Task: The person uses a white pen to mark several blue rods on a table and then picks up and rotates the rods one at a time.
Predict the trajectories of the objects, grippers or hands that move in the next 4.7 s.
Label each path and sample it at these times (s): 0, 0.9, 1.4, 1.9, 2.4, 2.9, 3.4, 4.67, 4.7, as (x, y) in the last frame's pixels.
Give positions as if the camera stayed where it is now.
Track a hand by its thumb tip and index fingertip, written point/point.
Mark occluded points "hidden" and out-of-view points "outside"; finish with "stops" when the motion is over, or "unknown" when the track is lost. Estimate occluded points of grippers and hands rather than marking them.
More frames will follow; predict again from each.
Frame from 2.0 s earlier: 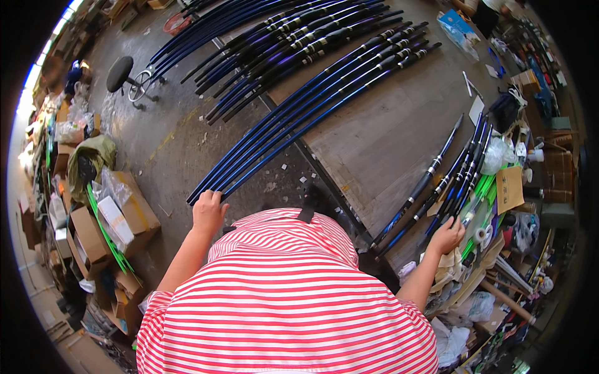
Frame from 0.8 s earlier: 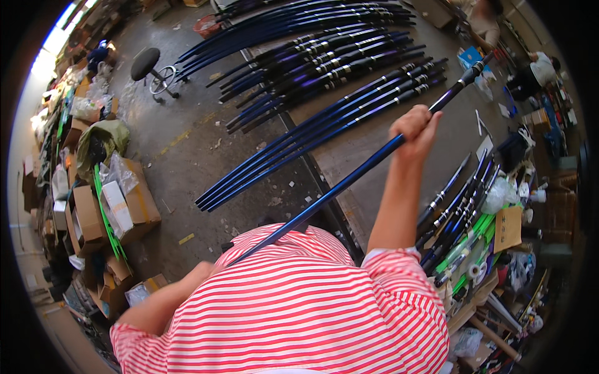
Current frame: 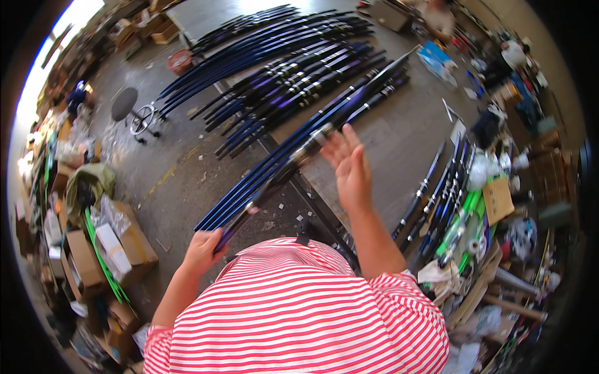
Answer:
blue and black telescopic fishing rod: (304, 154) (268, 215) (283, 209) (279, 214) (260, 243) (312, 209) (378, 184) (394, 192) (396, 189)
bunch of blue and black fishing rods: (425, 196) (425, 196) (425, 196) (425, 196) (425, 196) (425, 196) (417, 213) (407, 200) (406, 197)
left hand: (218, 230)/(221, 254) (159, 267)/(161, 282) (153, 270)/(156, 286) (153, 272)/(155, 286) (135, 251)/(143, 253) (197, 230)/(186, 231) (325, 227)/(316, 234) (364, 255)/(363, 245) (362, 255)/(361, 245)
right hand: (364, 149)/(346, 127) (347, 173)/(348, 162) (378, 158)/(378, 151) (393, 151)/(387, 146) (353, 210)/(345, 220) (446, 234)/(428, 225) (386, 266)/(395, 265) (415, 192)/(403, 179) (414, 191)/(402, 178)

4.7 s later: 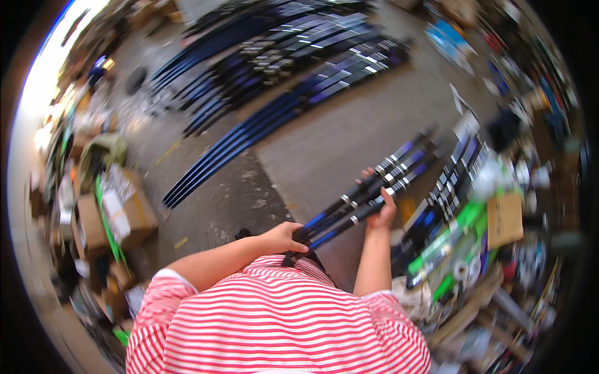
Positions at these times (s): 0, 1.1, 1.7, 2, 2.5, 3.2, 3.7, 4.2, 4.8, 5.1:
blue and black telescopic fishing rod: (368, 182) (121, 162) (98, 101) (112, 70) (137, 27) outside outside outside stops
bunch of blue and black fishing rods: (377, 194) (122, 164) (106, 98) (117, 68) (139, 28) outside outside outside stops
left hand: (307, 251)/(311, 239) (142, 257)/(153, 256) (110, 169)/(117, 168) (108, 126)/(113, 125) (117, 71)/(121, 72) (153, 20)/(158, 19) (170, 5)/(174, 4) outside outside outside
right hand: (386, 189)/(377, 170) (108, 190)/(108, 168) (98, 112)/(99, 106) (109, 76)/(113, 71) (129, 39)/(136, 33) outside outside outside stops

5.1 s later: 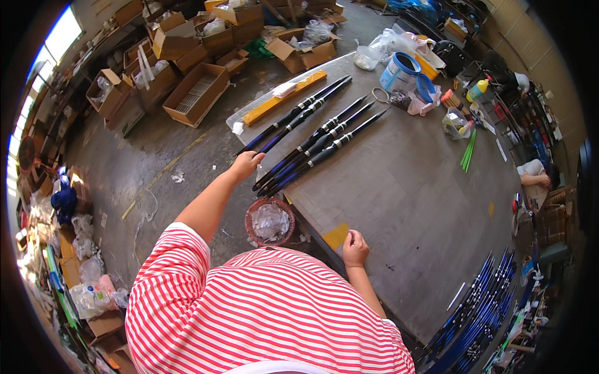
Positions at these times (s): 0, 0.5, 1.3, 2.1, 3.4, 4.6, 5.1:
blue and black fishing rod with silver rings: (299, 120) (344, 161) (327, 224) (336, 232) (350, 247) (340, 235) (419, 190)
left hand: (264, 155)/(257, 162) (229, 200)/(219, 210) (182, 243)/(184, 249) (160, 251)/(163, 254) (153, 254)/(157, 255) (199, 248)/(210, 248) (311, 226)/(333, 226)
right hand: (351, 233)/(352, 231) (396, 201)/(387, 195) (404, 208)/(393, 196) (432, 210)/(427, 204) (443, 223)/(448, 208) (441, 214)/(426, 197) (322, 230)/(323, 213)

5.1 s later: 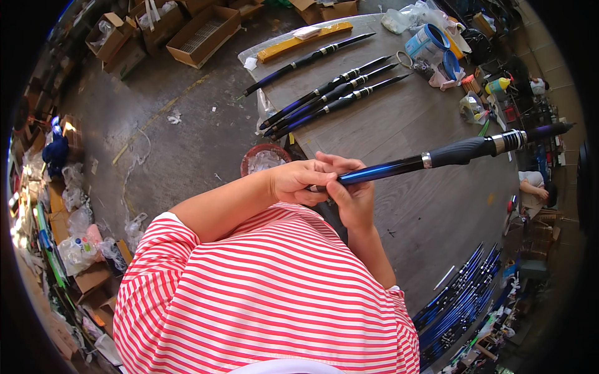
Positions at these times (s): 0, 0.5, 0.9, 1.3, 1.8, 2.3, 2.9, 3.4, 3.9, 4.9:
blue and black fishing rod with silver rings: (449, 155) (446, 162) (441, 174) (434, 180) (443, 167) (420, 126) (321, 64) (349, 72) hidden hidden
left hand: (329, 173)/(352, 177) (332, 176)/(351, 181) (329, 159)/(343, 197) (328, 171)/(343, 193) (334, 177)/(335, 202) (321, 152)/(320, 175) (255, 93)/(247, 105) (297, 143)/(297, 137) (367, 332)/(371, 332) outside
right hand: (344, 178)/(345, 159) (344, 185)/(356, 170) (354, 185)/(369, 172) (361, 187)/(377, 175) (345, 187)/(359, 174) (319, 170)/(331, 155) (332, 261)/(335, 260) (289, 317)/(287, 321) (288, 342)/(284, 342) outside

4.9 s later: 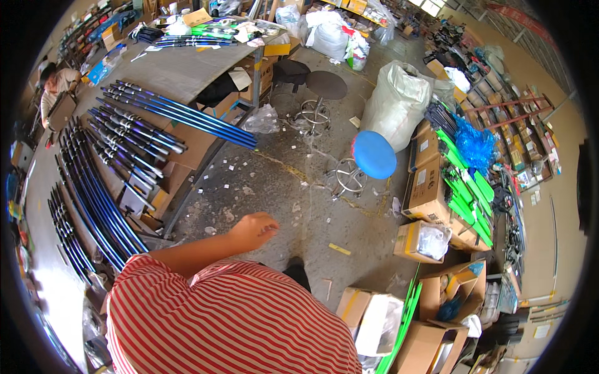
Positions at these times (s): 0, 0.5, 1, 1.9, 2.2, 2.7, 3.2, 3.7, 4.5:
long blue telescopic fishing rod: hidden hidden (192, 116) (192, 116) (167, 107) (157, 82) (157, 59) (169, 54) (148, 57)
left hand: (272, 233)/(275, 228) (261, 176)/(254, 176) (237, 141)/(245, 139) (238, 148)/(233, 149) (240, 140)/(241, 147) (243, 121)/(251, 129) (231, 111)/(241, 120) (245, 104)/(257, 111) (195, 99)/(213, 98)
right hand: (314, 308)/(312, 311) (400, 222)/(399, 223) (333, 157)/(333, 158) (171, 98)/(173, 102) (147, 106)/(149, 108) (126, 70)/(129, 74) (131, 44)/(133, 46) (138, 36)/(142, 39) (142, 50)/(146, 56)

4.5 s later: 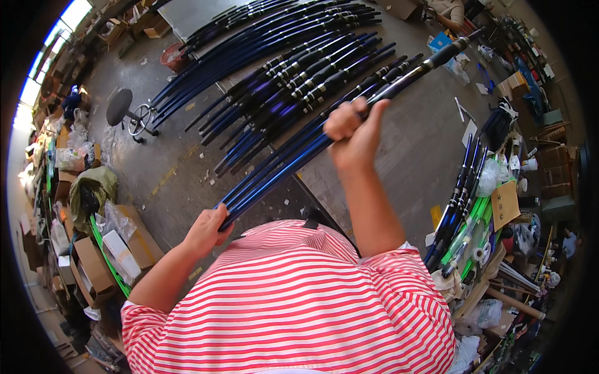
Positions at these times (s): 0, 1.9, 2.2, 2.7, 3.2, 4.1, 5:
long blue telescopic fishing rod: (351, 117) (297, 187) (291, 194) (290, 198) (289, 202) (302, 197) (298, 224)
left hand: (224, 207)/(229, 232) (192, 265)/(187, 277) (178, 269)/(186, 275) stops
right hand: (388, 102)/(360, 113) (372, 132)/(359, 126) (395, 125)/(384, 124) (381, 128)/(382, 137) (377, 140)/(373, 139) (413, 134)/(411, 124) (393, 208)/(389, 212)

